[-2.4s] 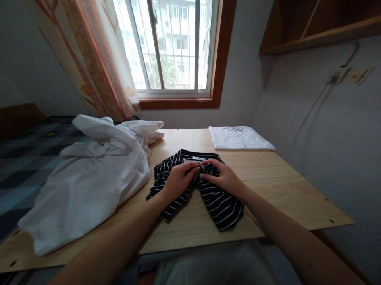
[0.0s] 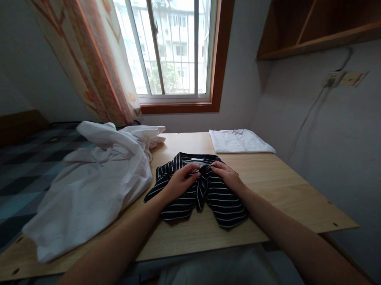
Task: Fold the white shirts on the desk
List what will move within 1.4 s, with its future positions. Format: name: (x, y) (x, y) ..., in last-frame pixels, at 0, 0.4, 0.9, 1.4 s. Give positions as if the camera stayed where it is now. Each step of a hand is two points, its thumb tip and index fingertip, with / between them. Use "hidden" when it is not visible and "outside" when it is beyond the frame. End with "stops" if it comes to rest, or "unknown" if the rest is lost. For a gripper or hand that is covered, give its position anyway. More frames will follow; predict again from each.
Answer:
left hand: (200, 174)/(201, 170) (200, 173)/(198, 171) (196, 169)/(197, 169) (172, 152)/(172, 166)
right hand: (209, 167)/(209, 170) (208, 171)/(207, 172) (206, 171)/(202, 170) (220, 181)/(216, 192)

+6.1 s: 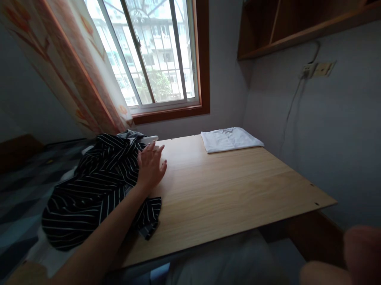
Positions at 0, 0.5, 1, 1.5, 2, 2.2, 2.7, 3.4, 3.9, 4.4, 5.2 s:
white button-up shirt: (230, 139) (230, 139) (230, 139) (229, 139) (208, 169) (206, 183) (201, 203) stops
left hand: (165, 160)/(164, 147) (181, 173)/(182, 161) (182, 174)/(184, 163) (181, 174)/(183, 163) (183, 170)/(185, 162) (191, 184)/(192, 172) (188, 195)/(191, 189) (194, 170)/(199, 166) (195, 170)/(199, 169) stops

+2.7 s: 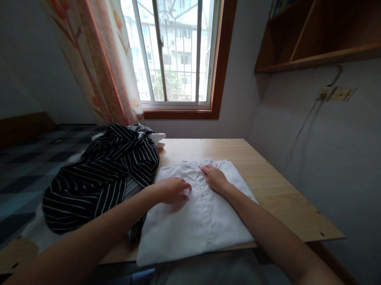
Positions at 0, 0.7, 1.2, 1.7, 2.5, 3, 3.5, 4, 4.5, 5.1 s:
white button-up shirt: (199, 208) (201, 208) (201, 208) (201, 208) (201, 207) (200, 205) (202, 190) stops
left hand: (187, 198)/(191, 192) (196, 172)/(202, 170) (197, 173)/(202, 172) (197, 172)/(201, 172) (199, 174)/(201, 175) (195, 169)/(197, 168) (200, 181)/(204, 177) (200, 178)/(203, 178) (201, 180)/(201, 181) (202, 180)/(199, 182)
right hand: (205, 170)/(200, 168) (204, 172)/(205, 171) (205, 172)/(207, 173) (206, 172)/(206, 172) (204, 176)/(202, 175) (208, 169)/(209, 174) (208, 158)/(207, 160) (208, 168)/(202, 158) (208, 178)/(203, 179) (206, 179)/(202, 180)

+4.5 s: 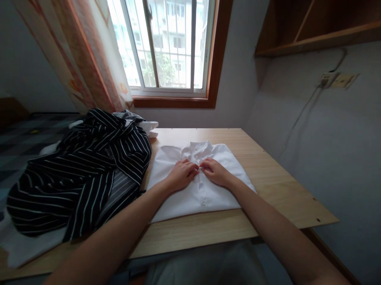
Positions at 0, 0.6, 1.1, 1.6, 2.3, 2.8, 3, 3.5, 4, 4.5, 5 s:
white button-up shirt: (199, 180) (200, 180) (200, 180) (199, 172) (191, 157) (192, 158) (192, 158) (192, 156) (194, 147) (202, 158) (201, 163)
left hand: (197, 172)/(198, 173) (198, 172)/(195, 174) (193, 170)/(190, 174) (205, 193)/(204, 193) (195, 167)/(195, 166) (196, 170)/(195, 168) (197, 172)/(195, 172) (194, 168)/(193, 166) (172, 147)/(170, 146) (192, 193)/(196, 174) unknown
right hand: (204, 169)/(199, 170) (202, 171)/(199, 172) (203, 167)/(202, 168) (216, 154)/(212, 154) (200, 170)/(193, 163) (201, 171)/(205, 173) (201, 173)/(206, 174) (206, 158)/(211, 164) (244, 138)/(244, 141) (242, 136)/(244, 140) (254, 133)/(253, 137)

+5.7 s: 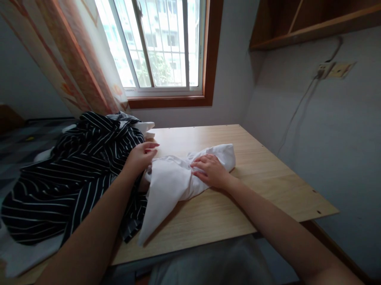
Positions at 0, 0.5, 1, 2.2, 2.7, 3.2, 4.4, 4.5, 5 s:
white button-up shirt: (183, 176) (186, 179) (186, 178) (186, 178) (187, 178) (180, 167) (190, 167) stops
left hand: (161, 151)/(161, 148) (179, 179)/(192, 167) (186, 172)/(192, 164) (191, 168)/(192, 168) (188, 161)/(188, 163) (175, 150)/(176, 152) (190, 170)/(196, 166) (190, 168)/(196, 166) (193, 166)/(193, 165)
right hand: (193, 172)/(191, 166) (197, 168)/(189, 162) (199, 168)/(193, 168) (196, 165)/(196, 167) (196, 170)/(193, 167) (193, 174)/(197, 175) (198, 156)/(201, 161) stops

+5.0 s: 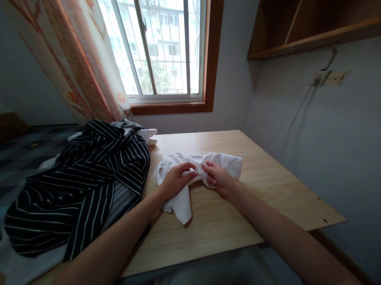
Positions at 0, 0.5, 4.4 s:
white button-up shirt: (195, 173) (193, 169) (205, 192)
left hand: (197, 173)/(197, 172) (196, 171)/(197, 174) (185, 166)/(179, 164)
right hand: (201, 164)/(203, 168) (197, 177)/(196, 174) (187, 193)/(178, 187)

